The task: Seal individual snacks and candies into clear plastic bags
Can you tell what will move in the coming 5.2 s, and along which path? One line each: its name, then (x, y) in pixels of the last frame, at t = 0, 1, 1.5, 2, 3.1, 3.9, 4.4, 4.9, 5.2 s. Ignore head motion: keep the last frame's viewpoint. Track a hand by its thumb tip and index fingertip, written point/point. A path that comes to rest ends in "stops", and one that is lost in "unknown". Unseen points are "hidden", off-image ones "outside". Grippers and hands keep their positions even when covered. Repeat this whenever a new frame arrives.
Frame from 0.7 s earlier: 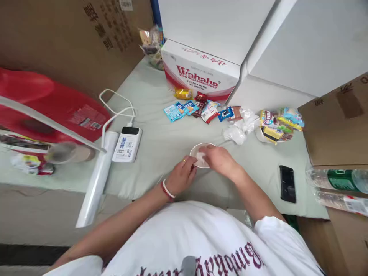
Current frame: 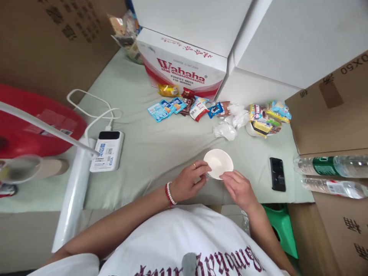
small white paper bowl: (219, 163) (291, 102) stops
clear round plastic tub: (132, 49) (132, 49) (132, 48) (127, 51) (195, 106) (226, 166) (227, 186) (226, 180) (227, 179)
white container heaped with snacks: (266, 120) (266, 120) (266, 120) (266, 120) (266, 120) (266, 120) (269, 117) (280, 122) (289, 115)
bunch of assorted snack packets: (125, 30) (125, 30) (124, 28) (122, 37) (194, 108) (193, 114) stops
left hand: (205, 178)/(211, 174) (162, 121)/(163, 125) (137, 64)/(138, 58) (140, 64)/(138, 64) (184, 115)/(180, 117) (213, 155)/(210, 161) (212, 169)/(212, 168) (208, 164)/(207, 162) (207, 163)/(207, 161)

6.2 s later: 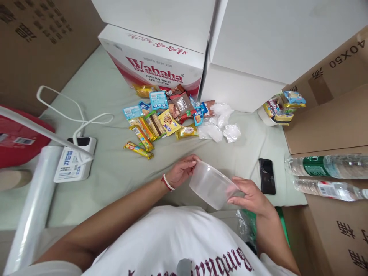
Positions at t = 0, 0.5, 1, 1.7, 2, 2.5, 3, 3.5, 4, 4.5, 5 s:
clear round plastic tub: (212, 185) (252, 122) (245, 123) stops
clear plastic film sheet: hidden (233, 132) (224, 131) (187, 164) (175, 166) (175, 159) (178, 168) (187, 162) (187, 161) (184, 162) (176, 159)
left hand: (197, 163)/(200, 162) (173, 186)/(173, 186) (159, 188)/(161, 188) (157, 162)/(163, 169) (171, 168)/(170, 171) (152, 162)/(157, 164) (162, 170)/(166, 173) (145, 174)/(147, 172) (184, 165)/(184, 169) (167, 161)/(167, 165) unknown
right hand: (229, 205)/(226, 198) (251, 131)/(251, 129) (222, 129)/(221, 129) (183, 165)/(185, 166) (177, 173)/(173, 170) (189, 174)/(191, 172) (180, 165)/(185, 164) (199, 167)/(202, 166) (201, 164)/(202, 164) (193, 162)/(196, 161) (183, 172)/(185, 161)

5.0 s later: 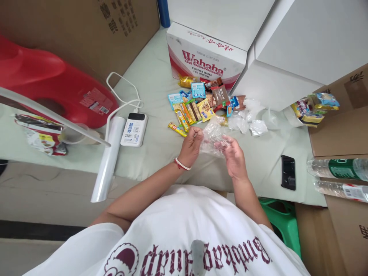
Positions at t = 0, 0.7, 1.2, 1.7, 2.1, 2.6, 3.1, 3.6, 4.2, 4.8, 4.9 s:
clear plastic film sheet: (214, 138) (220, 147) (224, 136) (209, 159) (207, 159) (215, 153) (224, 149) (225, 162) (224, 159) stops
right hand: (228, 145)/(223, 140) (240, 145)/(241, 146) (263, 145)/(264, 145) (238, 159)/(230, 155) (213, 142)/(212, 142) (235, 140)/(236, 143) (245, 151)/(246, 152) (250, 151)/(251, 153) (244, 156)/(243, 153) (242, 148)/(239, 147) (241, 146)/(238, 145)

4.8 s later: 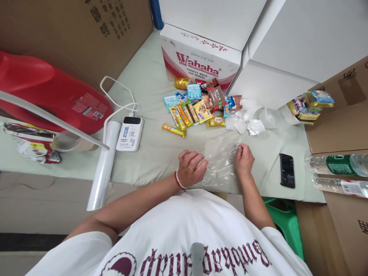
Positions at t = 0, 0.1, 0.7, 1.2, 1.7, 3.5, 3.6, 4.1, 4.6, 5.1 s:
clear plastic film sheet: (221, 159) (221, 160) (219, 160) (214, 160) (209, 162) (215, 159) (217, 158) (217, 157) (215, 159) (211, 166)
green-edged wafer packet: (190, 113) (190, 113) (190, 113) (190, 113) (186, 112) hidden (164, 125) (163, 125) (165, 136) (186, 129)
yellow snack stick: (183, 116) (183, 116) (183, 116) (183, 116) (183, 116) hidden (158, 128) (152, 127) (153, 131) (162, 126)
left hand: (203, 164)/(209, 163) (204, 165)/(211, 165) (206, 156)/(212, 147) (201, 160)/(200, 146) stops
right hand: (240, 148)/(237, 147) (239, 146)/(236, 146) (235, 147)/(233, 145) (225, 124)/(223, 123) (186, 112)/(191, 109) unknown

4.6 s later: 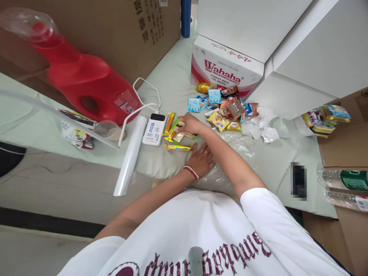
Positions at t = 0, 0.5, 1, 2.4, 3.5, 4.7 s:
clear plastic film sheet: (230, 161) (225, 167) (225, 166) (223, 160) (226, 160) (226, 155)
green-edged wafer packet: (184, 134) (205, 130) (201, 135) (222, 162) (225, 158) (225, 158)
yellow snack stick: (174, 128) (183, 124) stops
left hand: (215, 161)/(216, 151) (216, 160)/(216, 149) (216, 160)/(216, 149) (207, 158)/(209, 146) (198, 177)/(203, 169) (204, 143)/(204, 144)
right hand: (177, 131)/(180, 124) (207, 128)/(210, 124) (205, 138)/(204, 130) (222, 169)/(221, 155) (241, 184)/(238, 183) (228, 144)/(226, 143)

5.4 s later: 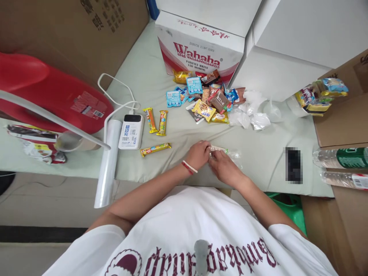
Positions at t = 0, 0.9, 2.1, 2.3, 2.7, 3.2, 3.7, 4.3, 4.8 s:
clear plastic film sheet: (223, 155) (210, 147) (298, 106) (291, 107) (275, 110) stops
green-edged wafer packet: (217, 152) (209, 145) (298, 106) (291, 107) (275, 110) stops
crumpled clear plastic film: (244, 120) (244, 120) (244, 120) (244, 120) (247, 116) (224, 145) (222, 153) (225, 154) (214, 152)
left hand: (208, 148)/(210, 149) (207, 157)/(213, 150) (191, 168)/(193, 163) (182, 172)/(184, 167) (186, 165)/(188, 163) (212, 156)/(212, 150) (219, 157)/(217, 155) (218, 154)/(215, 153) (210, 150)/(205, 151)
right hand: (212, 164)/(205, 160) (214, 147)/(211, 149) (307, 106)/(308, 101) unknown

